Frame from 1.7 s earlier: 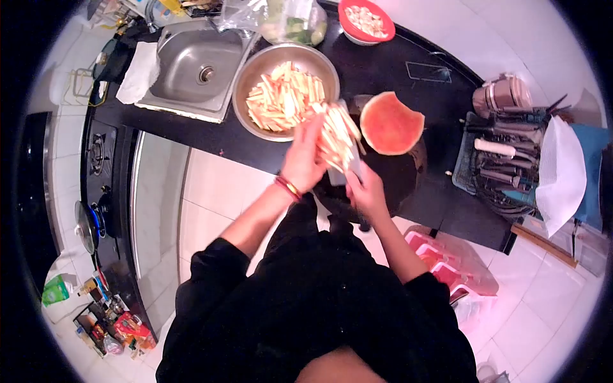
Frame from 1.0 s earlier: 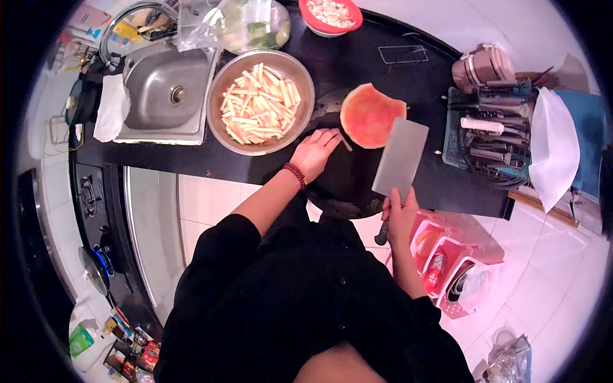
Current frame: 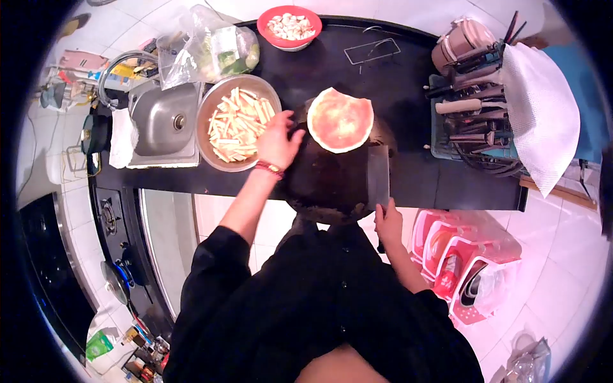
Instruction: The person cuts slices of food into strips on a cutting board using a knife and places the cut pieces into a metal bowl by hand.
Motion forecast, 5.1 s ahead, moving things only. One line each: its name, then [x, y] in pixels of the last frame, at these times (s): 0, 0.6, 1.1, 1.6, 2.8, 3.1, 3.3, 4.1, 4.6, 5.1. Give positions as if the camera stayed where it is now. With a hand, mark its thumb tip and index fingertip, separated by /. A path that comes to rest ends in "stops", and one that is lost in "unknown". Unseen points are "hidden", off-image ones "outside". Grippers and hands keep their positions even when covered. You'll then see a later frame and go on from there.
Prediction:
steel cleaver: [379, 182] [380, 188] [393, 176] [361, 165] [355, 162] [346, 166] [345, 167] [348, 160] [340, 170] [342, 178]
large watermelon rind slice: [340, 121] [332, 160] [333, 158] [326, 157] [324, 158] [323, 158] [321, 157] [321, 158] [317, 158] [315, 158]
left hand: [301, 133]/[290, 115] [308, 163]/[299, 143] [312, 164]/[301, 154] [303, 148]/[304, 136] [305, 155]/[302, 140] stops
right hand: [378, 205]/[383, 205] [379, 212]/[384, 211] [390, 199]/[388, 198] [365, 185]/[364, 189] [359, 178]/[362, 183] [351, 182]/[353, 186] [350, 182]/[350, 184] [353, 175]/[350, 178] [348, 185]/[348, 187] [356, 192]/[358, 197]

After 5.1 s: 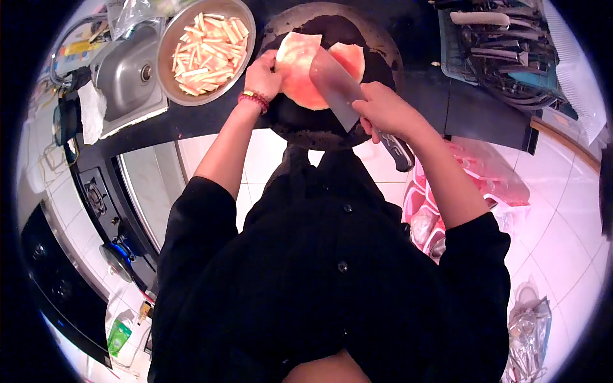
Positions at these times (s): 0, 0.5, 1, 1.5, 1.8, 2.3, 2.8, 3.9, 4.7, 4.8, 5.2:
steel cleaver: [338, 90] [337, 85] [334, 77] [336, 80] [336, 83] [333, 84] [341, 91] [326, 87] [346, 94] [348, 94] [363, 102]
large watermelon rind slice: [301, 73] [295, 74] [297, 78] [297, 78] [298, 78] [298, 80] [301, 82] [299, 81] [300, 85] stops
left hand: [286, 71]/[285, 58] [308, 102]/[285, 90] [299, 100]/[281, 80] [300, 100]/[282, 80] [297, 99]/[280, 77] [294, 92]/[275, 64] [290, 84]/[277, 58] [311, 115]/[305, 112] stops
right hand: [357, 106]/[361, 114] [358, 100]/[362, 105] [359, 85]/[363, 88] [360, 92]/[365, 95] [358, 92]/[364, 96] [361, 95]/[370, 98] [373, 101]/[380, 102] [372, 98]/[364, 90] [400, 110]/[393, 105] [400, 109]/[394, 105] [409, 116]/[403, 110]

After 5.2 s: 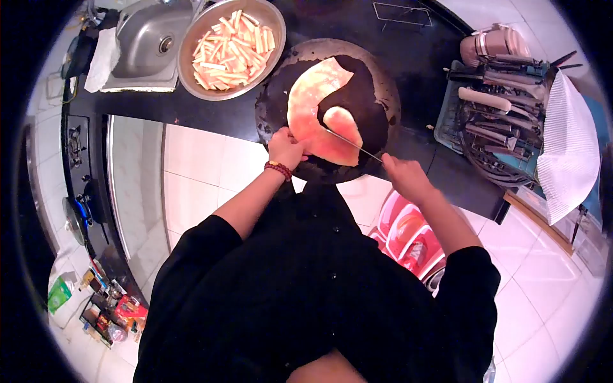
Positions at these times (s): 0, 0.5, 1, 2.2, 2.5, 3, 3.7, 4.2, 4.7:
steel cleaver: [355, 146] [373, 123] [376, 139] [323, 75] [320, 76] [322, 72] [319, 78] [316, 83] [312, 88]
large watermelon rind slice: [304, 115] [295, 114] [287, 117] [296, 131] [294, 133] [294, 134] [294, 136] stops
small oval watermelon rind piece: [341, 122] [361, 99] [361, 99] [368, 92] stops
left hand: [308, 142]/[301, 136] [296, 139]/[289, 138] [295, 149]/[289, 142] [309, 100]/[330, 77] [308, 102]/[325, 80] [307, 100]/[320, 85] [307, 105]/[314, 90] [302, 107]/[313, 94] [298, 110]/[309, 98]
right hand: [392, 170]/[389, 163] [406, 152]/[403, 143] [390, 171]/[393, 170] [357, 110]/[354, 103] [352, 111]/[349, 104] [342, 106]/[345, 106] [345, 115]/[343, 106] [340, 115]/[342, 113] [335, 118]/[338, 115]

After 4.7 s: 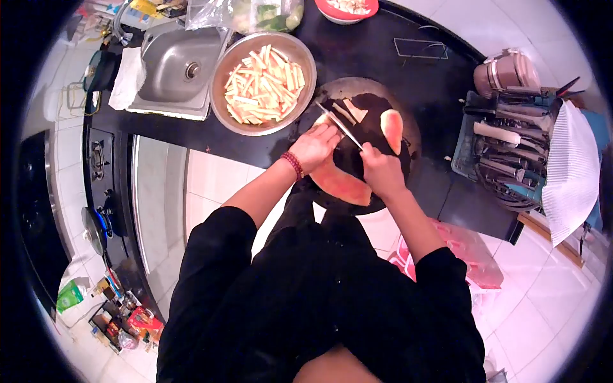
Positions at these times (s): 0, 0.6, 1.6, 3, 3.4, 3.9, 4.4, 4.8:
steel cleaver: [342, 127] [361, 127] [359, 136] [345, 142] [340, 144] [338, 147] [333, 150] [334, 155]
large watermelon rind slice: [327, 176] [331, 168] [339, 187] [338, 189] [339, 192] [339, 193] stops
left hand: [330, 148]/[339, 137] [328, 137]/[330, 127] [349, 156]/[356, 151] [340, 165]/[346, 158] [338, 168]/[346, 159] [335, 171]/[343, 163] [334, 177]/[340, 168] [334, 179]/[339, 171]
right hand: [363, 156]/[366, 154] [375, 157]/[380, 157] [369, 168]/[374, 169] [363, 169]/[367, 166] [361, 172]/[364, 167] [365, 172]/[366, 171] stops

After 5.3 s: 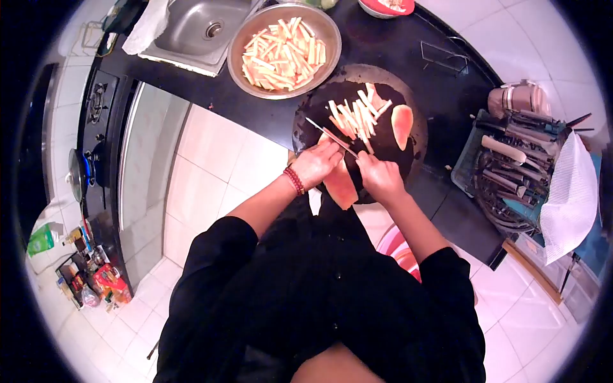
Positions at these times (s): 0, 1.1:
steel cleaver: [334, 139] [355, 130]
large watermelon rind slice: [338, 180] [339, 167]
left hand: [334, 162]/[340, 154] [320, 167]/[327, 161]
right hand: [360, 160]/[366, 161] [375, 156]/[381, 157]

